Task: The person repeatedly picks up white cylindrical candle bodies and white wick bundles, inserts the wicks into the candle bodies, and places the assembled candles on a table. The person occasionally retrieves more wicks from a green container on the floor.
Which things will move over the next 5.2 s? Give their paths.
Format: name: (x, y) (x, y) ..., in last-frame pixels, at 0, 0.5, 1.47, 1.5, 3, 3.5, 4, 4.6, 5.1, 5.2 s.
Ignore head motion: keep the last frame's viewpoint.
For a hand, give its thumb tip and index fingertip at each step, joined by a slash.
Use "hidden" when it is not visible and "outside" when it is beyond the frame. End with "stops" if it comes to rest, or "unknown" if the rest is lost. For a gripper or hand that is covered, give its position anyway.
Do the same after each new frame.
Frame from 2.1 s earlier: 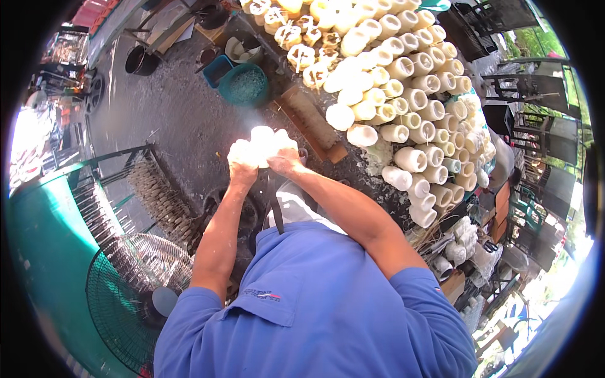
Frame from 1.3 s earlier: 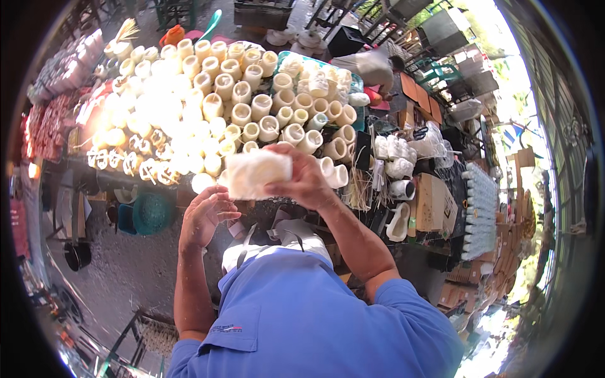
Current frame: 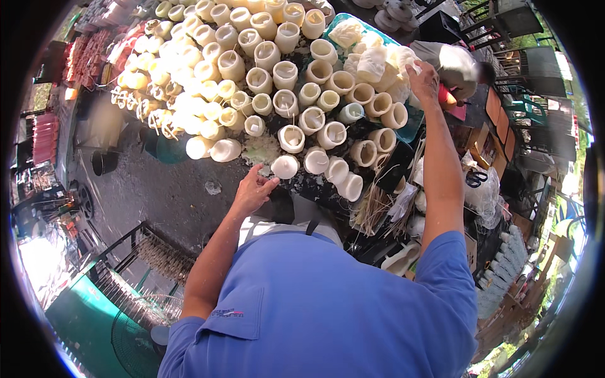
white rubber candle mold: (285, 167) (284, 170) (305, 190) (304, 189) (301, 189) (303, 197) (299, 189) (285, 189) (270, 180) (264, 180)
white sculpted candle: hidden hidden hidden hidden hidden (297, 213) (287, 209) (285, 214) (277, 203) (276, 205)
left hand: (277, 181)/(262, 168) (283, 176)/(280, 159) (301, 192)/(301, 179) (301, 190)/(301, 179) (291, 181)/(291, 182) (287, 183)/(300, 177) (287, 160)/(297, 173) (280, 164)/(278, 171) (277, 181)/(271, 170) (271, 172)/(268, 166)
right hand: (405, 63)/(414, 62) (293, 195)/(304, 183) (312, 191)/(313, 184) (313, 191)/(313, 185) (312, 192)/(306, 192) (318, 210)/(316, 191) (322, 192)/(308, 186) (314, 189)/(290, 186) (264, 220)/(289, 190) (267, 225)/(287, 193)

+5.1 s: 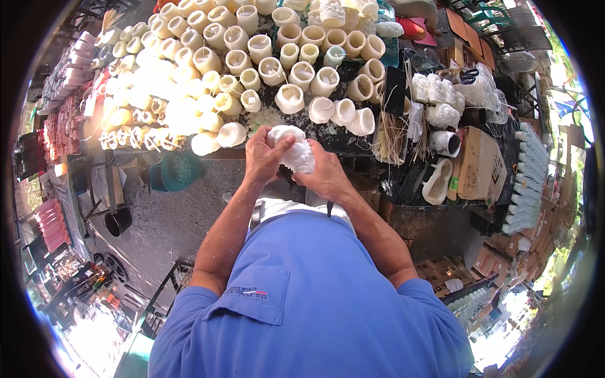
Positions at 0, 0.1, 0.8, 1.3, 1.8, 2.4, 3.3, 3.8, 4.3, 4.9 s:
white rubber candle mold: (285, 140) (280, 141) (259, 136) (248, 155) (261, 164) (282, 167) (175, 229) (184, 248) (167, 223) outside
white sculpted candle: (301, 159) (301, 161) (300, 169) (350, 145) (443, 92) (450, 95) stops
left hand: (292, 137)/(282, 132) (284, 132)/(278, 130) (269, 136)/(254, 135) (253, 149)/(243, 148) (257, 153)/(250, 154) (264, 150)/(272, 150) (172, 228)/(166, 234) (179, 247)/(176, 251) (165, 228)/(162, 227) (265, 133)/(255, 124)
right hand: (294, 180)/(307, 144) (300, 183)/(306, 147) (302, 186)/(308, 158) (347, 162)/(362, 134) (437, 94)/(454, 92) (344, 144)/(337, 125) (183, 235)/(178, 219) (190, 250)/(180, 241) (181, 221)/(193, 208) (289, 4)/outside

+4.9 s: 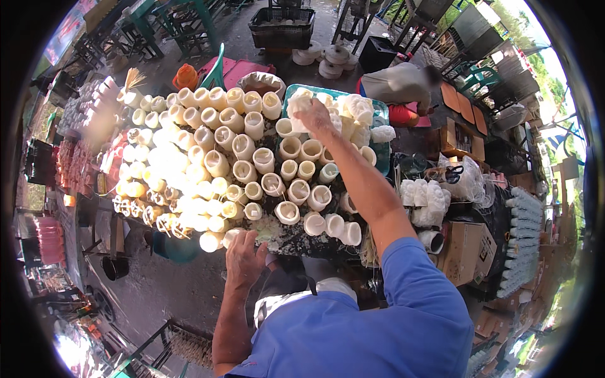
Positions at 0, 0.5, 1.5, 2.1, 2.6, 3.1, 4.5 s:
white sculpted candle: (382, 134) (382, 134) (382, 134) (377, 135) (420, 144) (439, 181) (449, 195)
left hand: (264, 247)/(256, 238) (278, 268)/(271, 262) (277, 269)/(272, 260) (276, 281)/(269, 275) (270, 272)/(264, 265) (261, 269)/(256, 263) (259, 270)/(253, 264)
right hand: (292, 115)/(306, 105) (302, 102)/(312, 88) (369, 189)/(379, 181) (382, 143)/(376, 128) (436, 140)/(405, 131) (458, 185)/(437, 163) (447, 203)/(457, 204)

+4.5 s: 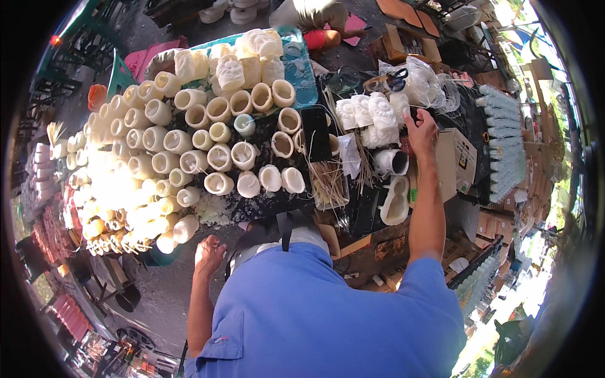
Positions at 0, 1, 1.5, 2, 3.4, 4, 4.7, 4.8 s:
white rubber candle mold: (293, 180) (263, 212) (259, 206) (258, 205) (246, 224) (250, 222) (234, 221) (229, 224)
left hand: (224, 248)/(217, 243) (260, 225)/(253, 206) (254, 207)/(252, 198) (255, 209)/(252, 202) (231, 224)/(237, 217) (229, 217)/(236, 214) (211, 215)/(222, 212) (208, 217)/(218, 218)
right hand: (400, 115)/(414, 113) (267, 218)/(271, 195) (264, 210)/(266, 201) (262, 206)/(265, 207) (258, 222)/(252, 206) (263, 210)/(254, 210) (251, 200)/(237, 205) (249, 202)/(242, 203)

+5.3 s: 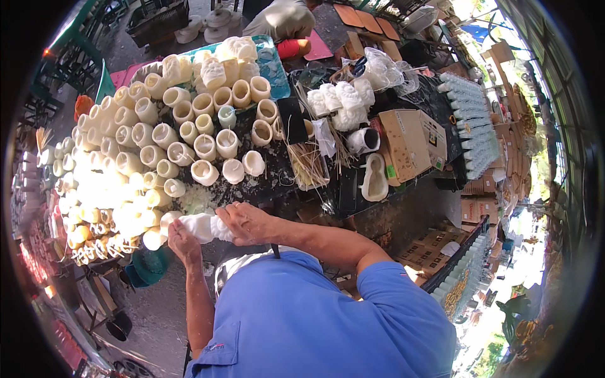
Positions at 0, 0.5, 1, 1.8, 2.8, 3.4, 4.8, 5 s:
white rubber candle mold: (196, 228) (192, 228) (208, 229) (212, 237) (215, 236) (214, 227) (167, 312) (162, 312)
white sculpted candle: (223, 228) (325, 158) (382, 129) (375, 115) stops
left hand: (172, 220)/(181, 223) (173, 224)/(182, 223) (195, 217)/(196, 228) (205, 227)/(199, 236) (209, 226)/(201, 234) (198, 219)/(199, 225) (168, 315)/(168, 318) (167, 317)/(163, 316)
right hand: (237, 235)/(225, 211) (309, 167)/(326, 152) (379, 125)/(383, 118) (372, 127)/(375, 101) (374, 118)/(374, 109) (369, 135)/(373, 128) (179, 312)/(170, 296) (157, 317)/(165, 307)

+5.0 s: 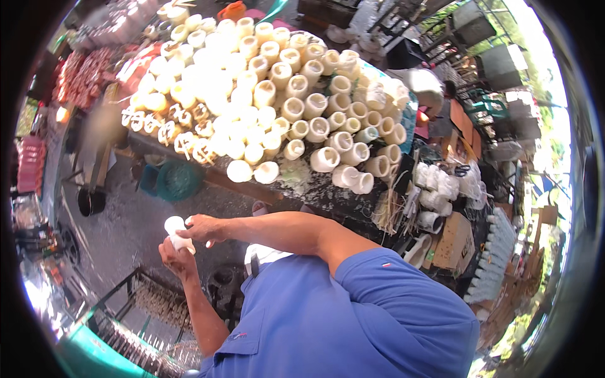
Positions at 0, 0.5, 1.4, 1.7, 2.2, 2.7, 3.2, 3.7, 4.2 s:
white rubber candle mold: (179, 233) (341, 130) (410, 123) stops
white rubber candle mold: (361, 183) (361, 183) (361, 183) (359, 185) (336, 197) (332, 197) (329, 197) (328, 199) (338, 207)
left hand: (178, 242)/(174, 238) (236, 213)/(228, 200) (304, 216)/(298, 206) (327, 213)/(325, 201) (333, 198)/(329, 190) (325, 190)/(322, 190) (320, 188)/(317, 193) (317, 192)/(313, 193) (330, 197)/(333, 200)
right hand: (178, 236)/(187, 232) (350, 123)/(350, 115) (401, 134)/(404, 129) (352, 197)/(363, 178) (332, 204)/(343, 192) (342, 196)/(341, 197) (338, 196)/(338, 200) (341, 198)/(340, 201) (350, 206)/(340, 206)

